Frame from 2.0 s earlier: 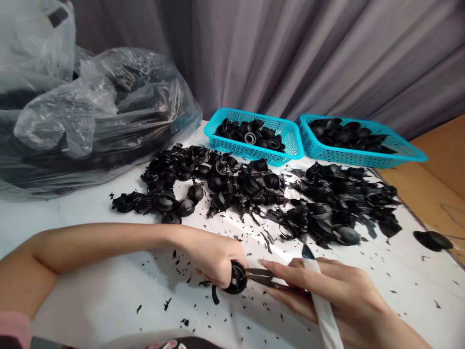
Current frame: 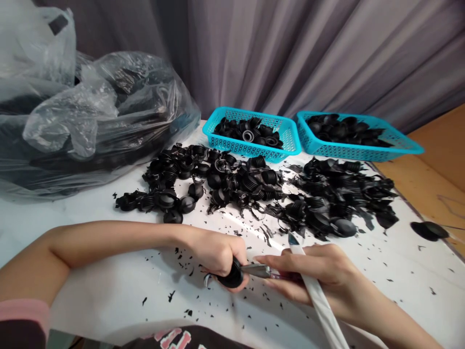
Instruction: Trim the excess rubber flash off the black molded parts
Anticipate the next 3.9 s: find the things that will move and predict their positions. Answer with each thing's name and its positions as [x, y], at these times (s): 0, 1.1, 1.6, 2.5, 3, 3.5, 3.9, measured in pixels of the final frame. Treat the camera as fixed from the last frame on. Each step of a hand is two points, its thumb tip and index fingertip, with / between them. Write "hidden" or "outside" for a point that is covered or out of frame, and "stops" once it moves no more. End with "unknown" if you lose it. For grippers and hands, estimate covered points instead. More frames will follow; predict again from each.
black molded rubber part: [232, 274] [236, 267] [234, 270] [236, 233] [245, 229] [246, 226] [247, 244]
metal snips with pink handles: [267, 271] [272, 266] [270, 269] [286, 217] [280, 217] [283, 210] [265, 234]
knife with long white wrapped handle: [318, 297] [326, 294] [322, 296] [349, 248] [339, 248] [339, 248] [299, 260]
left hand: [217, 274]/[224, 281] [225, 267]/[228, 273] [223, 267]/[226, 276] [224, 250]/[240, 243] [228, 235]/[255, 231] [235, 222]/[251, 226] [243, 226]/[268, 254]
right hand: [271, 277]/[255, 266] [275, 276]/[262, 263] [271, 275]/[258, 266] [283, 229]/[273, 219] [278, 227]/[269, 212] [281, 223]/[280, 213] [263, 233]/[252, 233]

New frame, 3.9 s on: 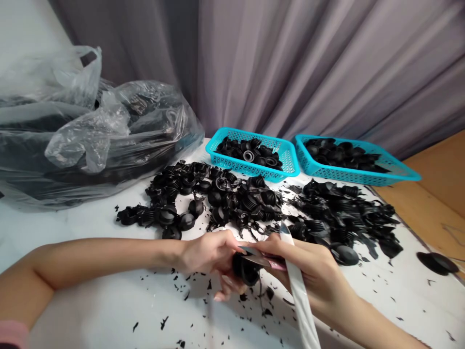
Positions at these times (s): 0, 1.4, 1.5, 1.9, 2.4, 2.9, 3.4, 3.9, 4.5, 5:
black molded rubber part: [247, 269] [238, 246] [237, 240] [237, 236] [241, 241] [239, 241] [241, 245] [268, 225] [257, 245] [255, 236]
metal snips with pink handles: [265, 259] [297, 207] [292, 217] [270, 238] [264, 238] [275, 217] [269, 225] [306, 212] [288, 225] [279, 230]
knife with long white wrapped handle: [299, 291] [373, 261] [378, 266] [317, 293] [302, 288] [343, 259] [301, 261] [351, 264] [346, 289] [360, 283]
left hand: [244, 250]/[269, 281] [256, 229]/[271, 244] [252, 221]/[269, 231] [246, 210]/[263, 203] [246, 211]/[257, 195] [251, 211]/[253, 195] [254, 217]/[251, 198] [254, 268]/[255, 267] [267, 271]/[261, 249] [264, 257]/[266, 249]
right hand: [263, 258]/[252, 257] [288, 209]/[281, 212] [294, 213]/[288, 222] [261, 245]/[266, 249] [264, 245]/[261, 243] [260, 226]/[278, 240] [242, 236]/[269, 242] [271, 221]/[299, 232] [261, 233]/[290, 245] [275, 240]/[283, 241]

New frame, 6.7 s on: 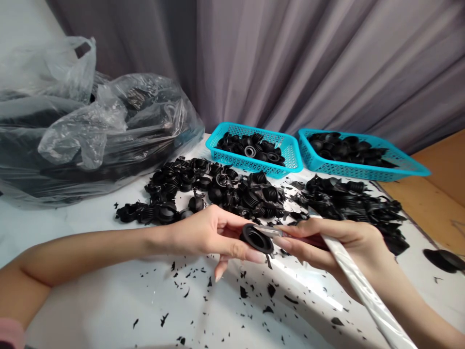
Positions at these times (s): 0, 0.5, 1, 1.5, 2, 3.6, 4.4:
black molded rubber part: [256, 238] [256, 239] [256, 245] [254, 257] [256, 244] [234, 304] [236, 244]
metal snips with pink handles: [278, 233] [278, 234] [276, 237] [274, 247] [325, 236] [279, 248] [287, 256]
knife with long white wrapped handle: [360, 285] [359, 285] [354, 286] [347, 288] [434, 282] [324, 294] [351, 305]
left hand: [262, 264]/[272, 254] [256, 262]/[271, 259] [255, 267]/[270, 261] [249, 278]/[275, 273] [257, 278]/[267, 244] [231, 329]/[263, 310] [242, 244]/[246, 257]
right hand: [276, 241]/[283, 247] [275, 243]/[282, 248] [275, 247]/[283, 254] [270, 257]/[280, 264] [320, 244]/[331, 247] [283, 256]/[282, 257] [289, 263]/[287, 260]

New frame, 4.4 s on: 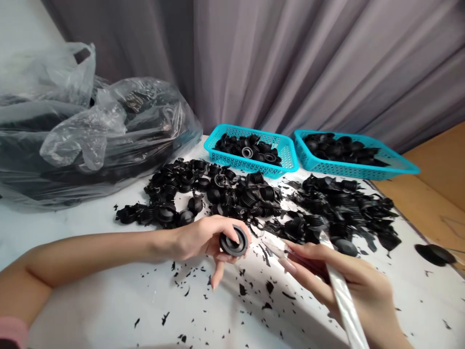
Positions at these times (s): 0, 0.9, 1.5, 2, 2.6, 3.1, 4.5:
metal snips with pink handles: [283, 252] [280, 257] [279, 260] [276, 252] [276, 250] [276, 250] [274, 255]
knife with long white wrapped handle: [343, 296] [343, 299] [343, 300] [330, 294] [331, 292] [331, 293] [322, 298]
left hand: [240, 241]/[244, 253] [255, 244]/[249, 247] [255, 251]/[250, 252] [251, 244]/[249, 246] [250, 241]/[250, 244] [251, 241]/[249, 244] [251, 248]/[249, 251]
right hand: [285, 259]/[283, 256] [278, 264]/[282, 270] [278, 267]/[280, 277] [274, 257]/[278, 266] [273, 255]/[277, 262] [273, 256]/[277, 263] [268, 259]/[275, 271]

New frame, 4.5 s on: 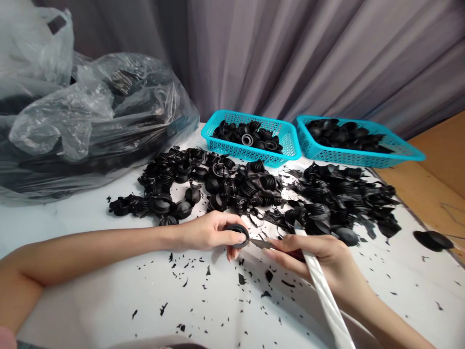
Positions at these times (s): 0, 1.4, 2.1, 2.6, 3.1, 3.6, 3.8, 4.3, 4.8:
metal snips with pink handles: [273, 246] hidden [273, 244] [280, 241] [283, 227] [280, 227] [280, 229] [278, 237] [279, 239]
knife with long white wrapped handle: [323, 289] hidden [316, 288] [340, 288] [356, 281] [353, 279] [352, 278] [351, 280] [343, 287]
left hand: [249, 240]/[248, 242] [250, 237]/[248, 240] [248, 237]/[244, 241] [249, 235]/[244, 239] [241, 232]/[248, 238] [242, 242]/[243, 231] [243, 231]/[255, 232] [244, 230]/[251, 240] [246, 228]/[249, 239]

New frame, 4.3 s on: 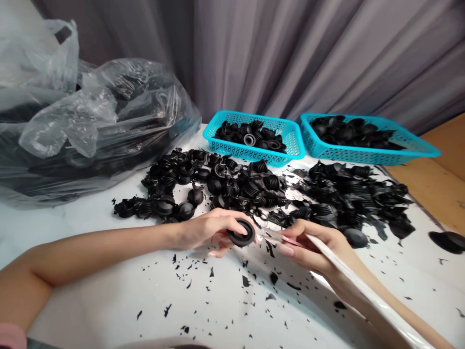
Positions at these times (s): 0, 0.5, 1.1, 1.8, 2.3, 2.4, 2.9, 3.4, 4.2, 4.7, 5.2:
metal snips with pink handles: [282, 238] [283, 241] [280, 247] [276, 245] [276, 246] [276, 246] [274, 251] [276, 248] [269, 250] stops
knife with long white wrapped handle: [360, 283] [351, 291] [342, 296] [329, 290] [329, 293] [327, 291] [316, 292] [323, 293] [312, 294] [308, 295] [306, 296]
left hand: [247, 231]/[255, 241] [249, 229]/[252, 240] [247, 230]/[249, 233] [249, 230]/[249, 234] [248, 233]/[249, 236] [249, 234]/[249, 237] [254, 240]/[246, 240] [250, 220]/[243, 237] [253, 228]/[245, 241] stops
right hand: [275, 244]/[289, 248] [272, 251]/[287, 254] [269, 251]/[278, 258] [269, 252]/[277, 260] [269, 253]/[278, 261] [270, 252]/[280, 261] [268, 252]/[276, 263] [271, 251]/[280, 262] [264, 253]/[270, 261] [262, 252]/[274, 265] [259, 251]/[276, 268]

